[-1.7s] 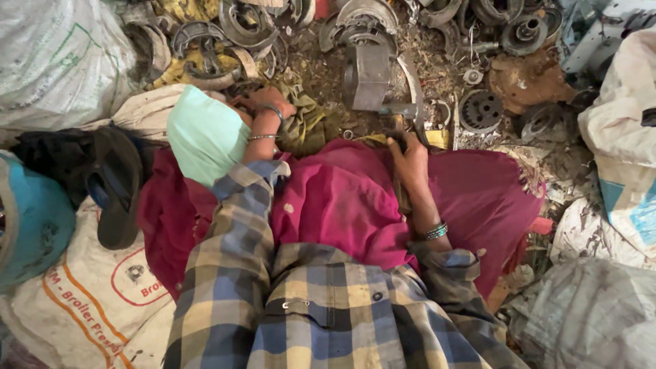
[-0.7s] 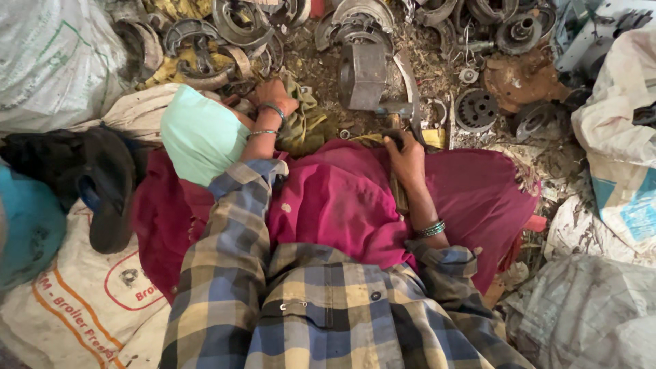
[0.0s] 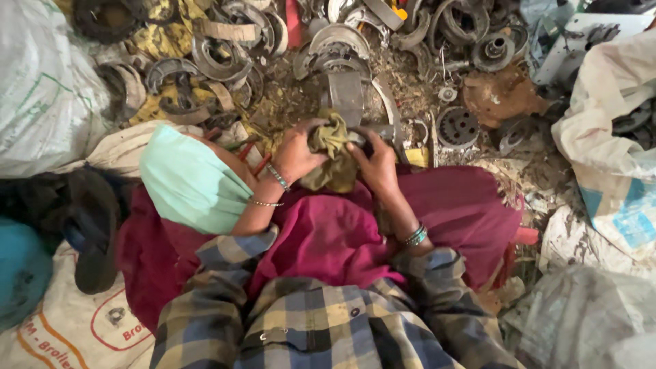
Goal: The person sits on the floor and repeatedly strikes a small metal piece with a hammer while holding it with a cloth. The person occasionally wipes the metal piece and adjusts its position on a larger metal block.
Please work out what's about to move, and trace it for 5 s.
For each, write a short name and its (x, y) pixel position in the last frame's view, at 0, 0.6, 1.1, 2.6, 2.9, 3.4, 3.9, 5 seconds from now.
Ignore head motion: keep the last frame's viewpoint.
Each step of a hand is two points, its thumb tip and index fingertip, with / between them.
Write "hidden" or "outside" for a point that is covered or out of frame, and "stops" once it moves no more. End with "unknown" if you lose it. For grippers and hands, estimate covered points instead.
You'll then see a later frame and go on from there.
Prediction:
wooden-handled hammer: (381, 149) (381, 149) (381, 149) (381, 149) (381, 149) (381, 149) (381, 149) (371, 167)
olive-green rag: (331, 156) (333, 153) (325, 147) (315, 159) (320, 165) (324, 176) (324, 175) (305, 123)
curved metal brake shoe: (354, 137) (355, 141) (339, 129) (333, 130) (332, 126) (353, 149) (354, 146) (320, 98)
left hand: (327, 152)/(324, 120) (322, 137)/(326, 122) (322, 152)/(320, 124) (314, 150)/(317, 130) (313, 147)/(323, 140) (332, 162)/(339, 158) (334, 165)/(337, 149) (309, 114)/(299, 88)
right hand: (349, 148)/(356, 128) (350, 150)/(353, 135) (342, 157)/(356, 125) (337, 164)/(338, 154) (345, 158)/(342, 156) (358, 150)/(356, 143) (358, 152)/(357, 144) (377, 166)/(369, 170)

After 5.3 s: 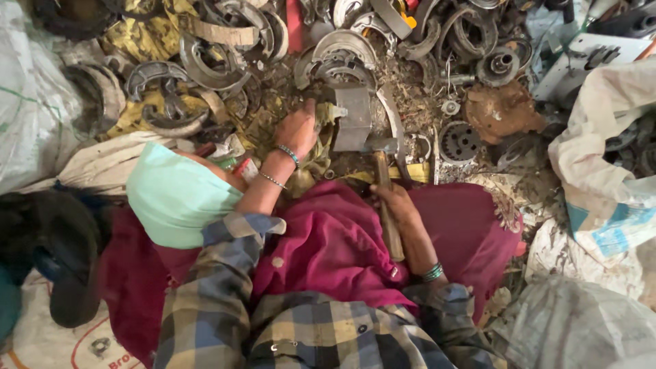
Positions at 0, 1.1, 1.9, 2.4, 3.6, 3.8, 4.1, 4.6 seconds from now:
wooden-handled hammer: (384, 187) (403, 142) (564, 142) (448, 129) (404, 147) (551, 127) (372, 146) (548, 153)
right hand: (373, 187)/(371, 193) (392, 166)/(413, 154) (497, 157)/(523, 131) (439, 155)/(448, 138) (402, 156)/(414, 152) (503, 151)/(528, 138) (387, 161)/(400, 154) (463, 140)/(470, 128)

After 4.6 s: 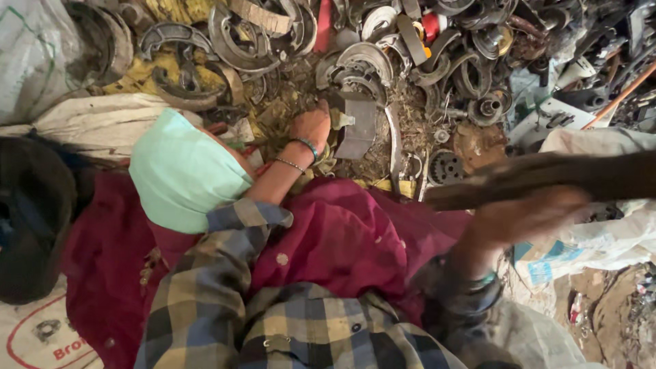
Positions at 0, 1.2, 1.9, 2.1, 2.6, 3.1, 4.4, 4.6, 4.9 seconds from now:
wooden-handled hammer: (564, 178) (567, 168) (388, 186) (384, 191) (403, 196) stops
olive-green rag: (326, 146) (327, 146) (309, 141) (325, 170) (336, 187) (335, 188) (340, 177) (342, 164) (327, 168)
curved metal brake shoe: (344, 120) (343, 123) (329, 99) (356, 139) (381, 153) (386, 161) (395, 160) (417, 149) (404, 175)
left hand: (321, 116)/(318, 110) (321, 121)/(317, 111) (311, 121)/(305, 104) (340, 158)/(356, 137) (355, 181)/(366, 174) (358, 185)/(365, 177) (359, 171)/(371, 151) (342, 152)/(349, 136) (328, 164)/(339, 150)
right hand: (489, 157)/(491, 150) (532, 176)/(544, 162) (396, 190)/(382, 205) (384, 194)/(381, 205) (391, 165)/(400, 145) (396, 164)/(395, 153) (395, 167)/(406, 156) (435, 161)/(449, 158) (433, 173)/(441, 166)

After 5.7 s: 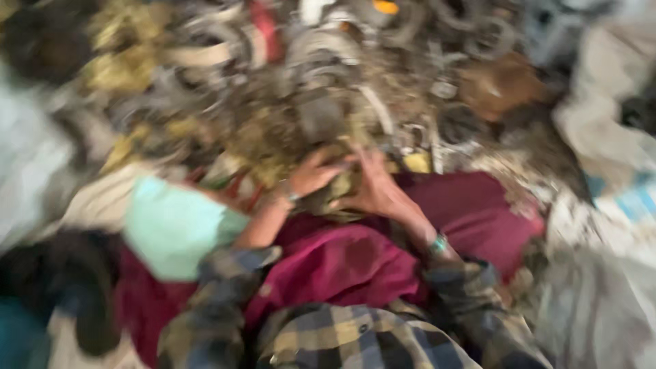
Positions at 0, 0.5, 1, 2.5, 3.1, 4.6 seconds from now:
olive-green rag: (343, 184) (350, 187) (348, 191) (348, 189) (346, 189) (399, 143)
curved metal brake shoe: (146, 117) (146, 117) (156, 105) (210, 87) (281, 104) (430, 116)
left hand: (342, 168)/(354, 157) (239, 110)/(237, 110) (145, 98)/(136, 95) (212, 106)/(195, 80) (300, 132)/(285, 98) (390, 179)/(387, 146)
right hand: (342, 198)/(347, 141) (363, 190)/(357, 156) (357, 194)/(352, 156) (357, 194)/(352, 156) (353, 192)/(350, 152) (412, 147)/(448, 131)

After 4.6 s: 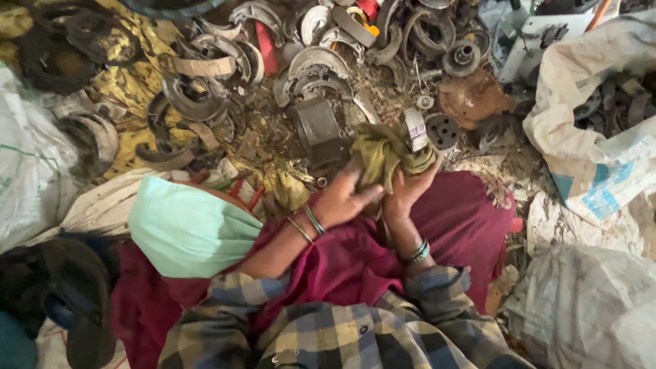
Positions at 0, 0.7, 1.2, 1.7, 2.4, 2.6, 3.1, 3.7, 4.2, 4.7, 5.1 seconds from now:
wooden-handled hammer: (365, 192) (365, 192) (379, 191) (377, 193) (332, 173) (334, 168) (330, 165) (366, 157) (469, 153) (439, 110) (354, 149)
olive-green rag: (387, 154) (310, 145) (286, 158) (289, 174) (300, 179) (297, 177) (298, 181) stops
curved metal brake shoe: (415, 128) (332, 127) (307, 131) (301, 139) (308, 134) (305, 130) (306, 136) (309, 134) (308, 137) (305, 137) (303, 135)
left hand: (380, 188)/(376, 156) (317, 154)/(305, 125) (288, 154)/(274, 134) (298, 155)/(281, 150) (291, 140)/(292, 140) (287, 144)/(289, 142) (285, 143)/(286, 143) (288, 145)/(289, 144) (286, 144)/(289, 145) (287, 145)/(288, 144) (289, 138)/(289, 141)
right hand: (399, 158)/(433, 142) (334, 196)/(337, 163) (379, 187)/(382, 183) (370, 193)/(375, 193) (338, 187)/(358, 167) (341, 182)/(358, 162) (341, 179)/(358, 164) (346, 174)/(359, 162) (420, 150)/(439, 113) (428, 110)/(440, 78) (359, 162)/(372, 153)

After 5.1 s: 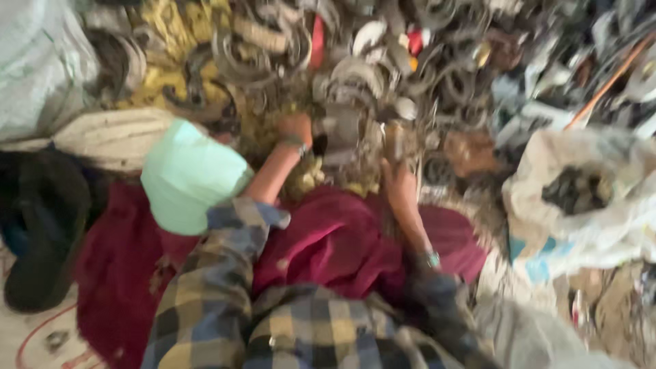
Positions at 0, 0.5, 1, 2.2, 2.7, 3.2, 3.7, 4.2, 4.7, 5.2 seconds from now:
wooden-handled hammer: (396, 149) (531, 162) (552, 133) (400, 150) (382, 149) (488, 158) (419, 170) (413, 193) (412, 186) (412, 186)
olive-green rag: (302, 169) (305, 167) (301, 161) (303, 171) (303, 170) (306, 170) (304, 163) (284, 121) (288, 118) (291, 121)
curved metal brake shoe: (323, 126) (331, 126) (332, 129) (331, 132) (328, 123) (332, 128) (326, 124) (294, 81) (297, 76) (304, 84)
left hand: (309, 125)/(308, 127) (308, 132)/(308, 129) (311, 132)/(310, 132) (310, 133)/(308, 130) (310, 132)/(308, 131) (309, 137)/(309, 134) (309, 138)/(304, 130) (276, 99)/(271, 93) (285, 94)/(273, 79) (288, 97)/(279, 83)
right hand: (383, 164)/(394, 161) (410, 159)/(414, 151) (518, 149)/(514, 138) (392, 159)/(401, 160) (382, 160)/(393, 158) (436, 153)/(431, 148) (424, 168)/(410, 181) (414, 181)/(428, 171) (332, 116)/(355, 90) (337, 119)/(364, 105)

